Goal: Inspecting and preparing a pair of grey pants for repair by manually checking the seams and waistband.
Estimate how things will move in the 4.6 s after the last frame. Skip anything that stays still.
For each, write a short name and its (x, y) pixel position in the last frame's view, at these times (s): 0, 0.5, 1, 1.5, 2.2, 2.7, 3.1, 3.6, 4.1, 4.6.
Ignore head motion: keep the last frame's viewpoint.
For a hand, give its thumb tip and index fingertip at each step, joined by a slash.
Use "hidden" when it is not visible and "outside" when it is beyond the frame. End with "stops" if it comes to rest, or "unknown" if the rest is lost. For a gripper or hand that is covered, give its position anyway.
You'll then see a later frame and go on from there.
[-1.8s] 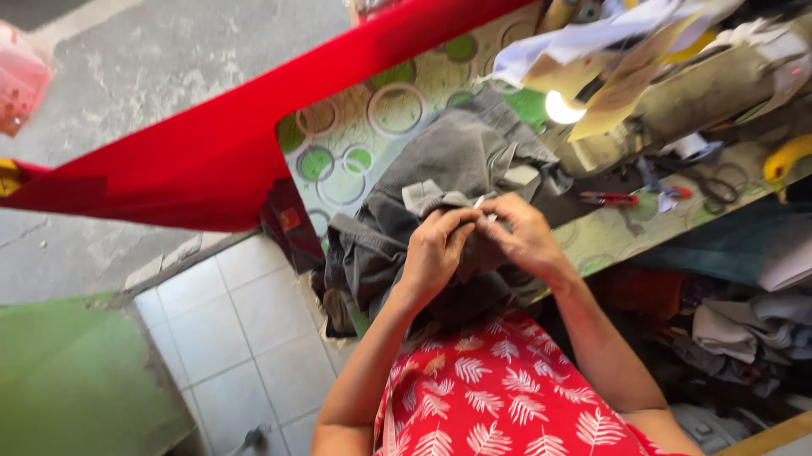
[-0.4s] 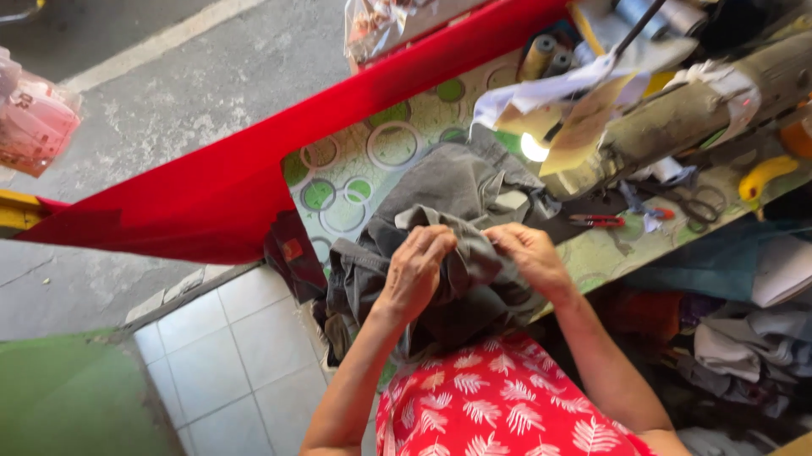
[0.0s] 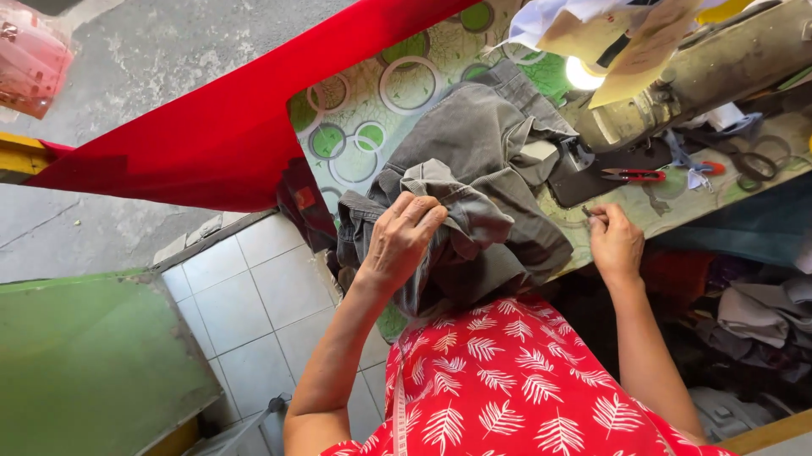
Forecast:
grey corduroy pants: (459, 196) (463, 196) (454, 215) (444, 224) (442, 218) (443, 218) (441, 207) (446, 207) (440, 206) (437, 216)
left hand: (435, 208)/(441, 215) (435, 189)/(443, 193) (439, 207)/(428, 190) (387, 169)/(390, 175) (344, 150)/(351, 165) (389, 174)/(398, 167) (403, 153)/(398, 107) (398, 179)/(401, 141) (418, 310)/(430, 290) (435, 262)/(429, 238)
right hand: (593, 219)/(594, 211) (572, 211)/(570, 202) (480, 154)/(467, 147) (478, 152)/(461, 143) (502, 135)/(492, 138) (487, 115)/(489, 108) (458, 184)/(460, 164) (492, 189)/(472, 170) (476, 229)/(473, 179) (456, 254)/(439, 231)

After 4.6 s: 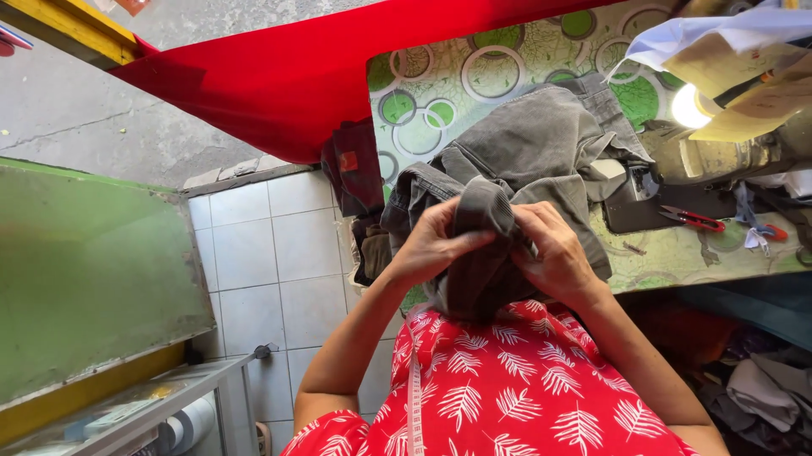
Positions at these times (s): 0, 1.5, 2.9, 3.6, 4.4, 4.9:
grey corduroy pants: (505, 196) (507, 192) (521, 181) (524, 181) (510, 182) (527, 189)
left hand: (493, 239)/(495, 215) (494, 235)/(492, 217) (495, 128)/(491, 122) (511, 127)/(515, 120) (550, 89)/(541, 89) (549, 128)/(552, 131)
right hand: (508, 240)/(500, 213) (549, 236)/(536, 208) (507, 236)/(538, 183) (536, 154)/(553, 148) (515, 184)/(550, 152) (576, 211)/(580, 193)

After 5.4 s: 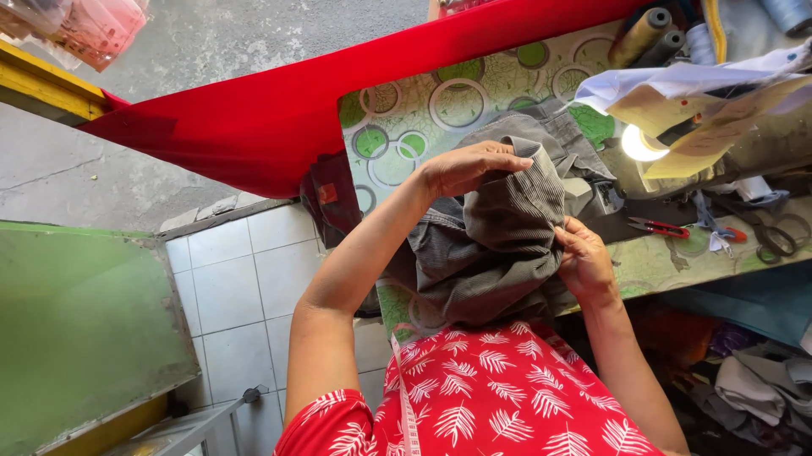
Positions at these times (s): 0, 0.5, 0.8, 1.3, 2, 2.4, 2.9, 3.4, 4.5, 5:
grey corduroy pants: (501, 215) (484, 204) (472, 203) (476, 206) (481, 209) (482, 201) stops
left hand: (522, 163)/(526, 168) (404, 93)/(414, 80) (324, 92)/(334, 95) (435, 140)/(436, 110) (545, 221)/(545, 206) (550, 232)/(574, 226) (575, 231)/(558, 227) (554, 245)/(563, 209) (550, 243)/(549, 235) (540, 263)/(549, 247)
right hand: (557, 226)/(547, 219) (581, 258)/(583, 246) (576, 268)/(583, 252) (565, 243)/(575, 229) (562, 230)/(570, 224) (580, 255)/(577, 254) (594, 250)/(590, 249) (618, 245)/(614, 238) (584, 257)/(583, 248) (577, 258)/(569, 258)

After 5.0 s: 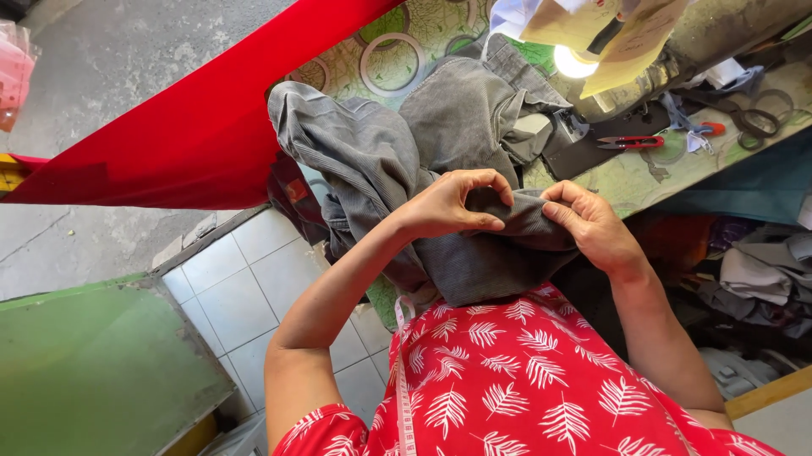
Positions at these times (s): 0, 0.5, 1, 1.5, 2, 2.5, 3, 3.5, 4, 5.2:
grey corduroy pants: (431, 175) (430, 172) (432, 172) (433, 174) (429, 176) (419, 180) (419, 186) (404, 191) (416, 184) (439, 165)
left hand: (501, 224)/(507, 205) (491, 219)/(501, 201) (494, 223)/(500, 203) (469, 235)/(459, 199) (457, 226)/(461, 202) (440, 134)/(458, 133) (442, 165)/(436, 144) (461, 174)/(459, 162) (467, 190)/(467, 179) (472, 165)/(466, 153)
right hand: (545, 205)/(537, 206) (515, 240)/(523, 200) (527, 240)/(529, 210) (548, 261)/(540, 230) (570, 226)/(583, 214) (502, 261)/(509, 241) (482, 198)/(481, 173) (468, 191)/(472, 168) (489, 173)/(484, 166) (494, 223)/(477, 202)

